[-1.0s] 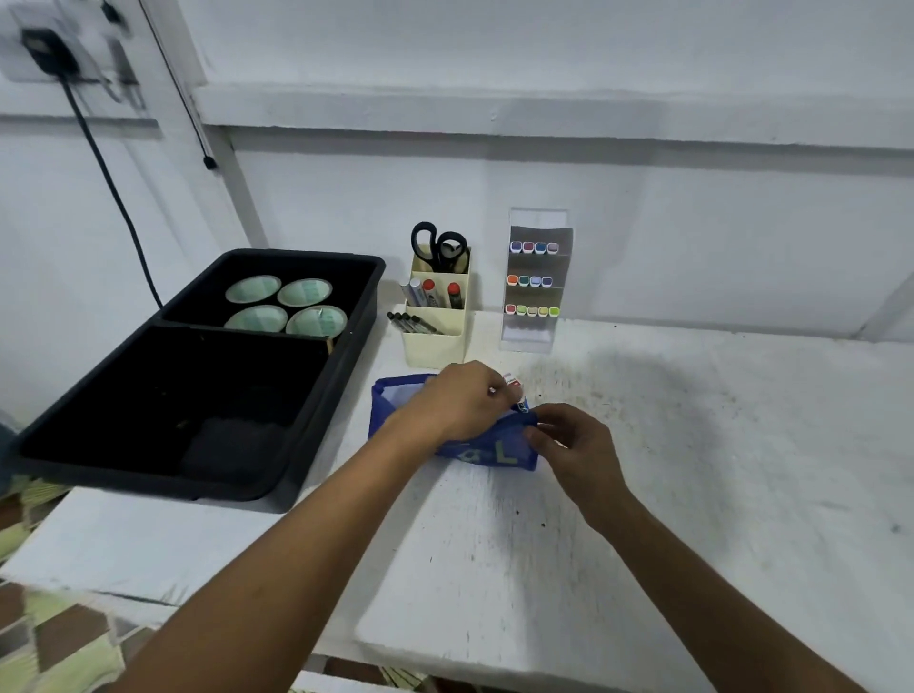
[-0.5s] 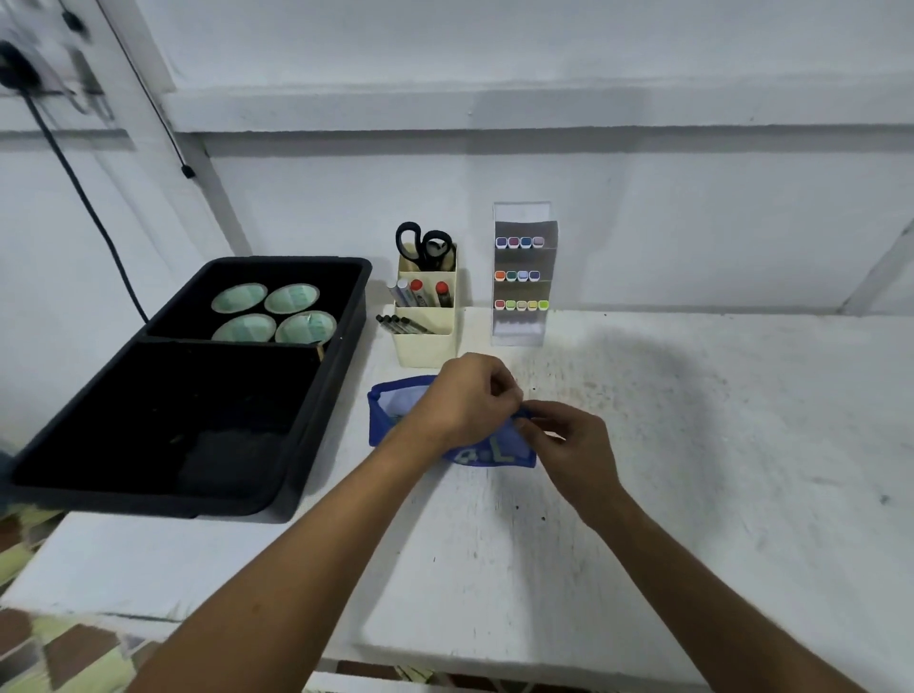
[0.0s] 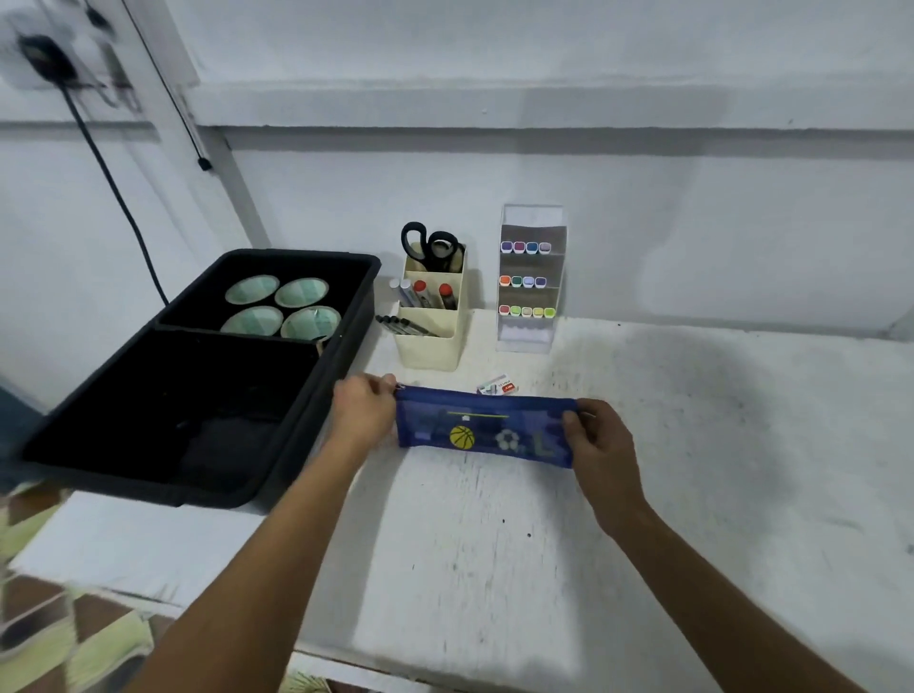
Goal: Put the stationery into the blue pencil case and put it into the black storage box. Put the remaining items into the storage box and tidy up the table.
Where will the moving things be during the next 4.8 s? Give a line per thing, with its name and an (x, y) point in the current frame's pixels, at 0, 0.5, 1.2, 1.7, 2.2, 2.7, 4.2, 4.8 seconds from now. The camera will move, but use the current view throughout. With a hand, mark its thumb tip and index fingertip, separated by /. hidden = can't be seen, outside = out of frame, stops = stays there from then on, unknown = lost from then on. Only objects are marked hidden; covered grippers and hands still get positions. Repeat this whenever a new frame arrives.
blue pencil case: (486, 426) (460, 382) (184, 370) (208, 416) stops
red and white eraser: (498, 387) (498, 387) (498, 387) (498, 387) (498, 387) hidden (492, 372) (512, 334)
blue and green eraser: (512, 417) (512, 417) (512, 417) (512, 417) (512, 417) (512, 417) (537, 388) (534, 336)
left hand: (388, 376)/(384, 392) (392, 326)/(384, 330) (146, 404)/(167, 342) (165, 440)/(200, 386) (185, 432)/(211, 396) (370, 346)/(386, 321) (496, 384)/(490, 366) (517, 333)/(513, 329)
right hand: (569, 414)/(565, 410) (515, 365)/(511, 374) (219, 402)/(237, 338) (241, 430)/(247, 390) (241, 418)/(239, 399) (386, 369)/(388, 340) (532, 391)/(544, 377) (534, 343)/(539, 333)

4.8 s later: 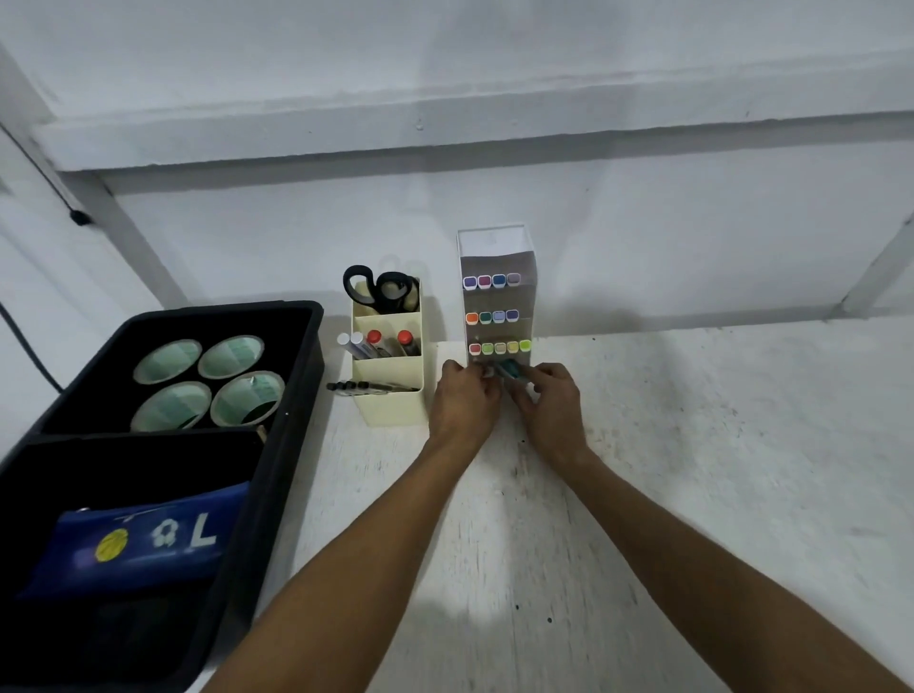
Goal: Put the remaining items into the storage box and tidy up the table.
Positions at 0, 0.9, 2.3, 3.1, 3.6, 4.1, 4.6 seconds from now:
blue and green eraser: (511, 372) (502, 366) (492, 367) stops
cream desk organizer with scissors and pens: (387, 360) (387, 360) (393, 361) (406, 366) (392, 369) stops
translucent marker rack: (497, 307) (497, 307) (489, 311) (476, 315) stops
black storage box: (150, 479) (150, 479) (150, 479) (150, 479) (150, 479) (141, 492) (205, 473)
left hand: (493, 371)/(486, 365) (482, 382)/(485, 375) (394, 354)/(383, 336) (403, 377)/(390, 336) (252, 360)/(228, 308) (19, 500)/(37, 449) (84, 479)/(114, 428)
right hand: (512, 380)/(515, 366) (514, 373)/(510, 382) (496, 314)/(499, 283) (500, 320)/(488, 297) (313, 353)/(328, 318) (235, 473)/(250, 400) (304, 463)/(316, 393)

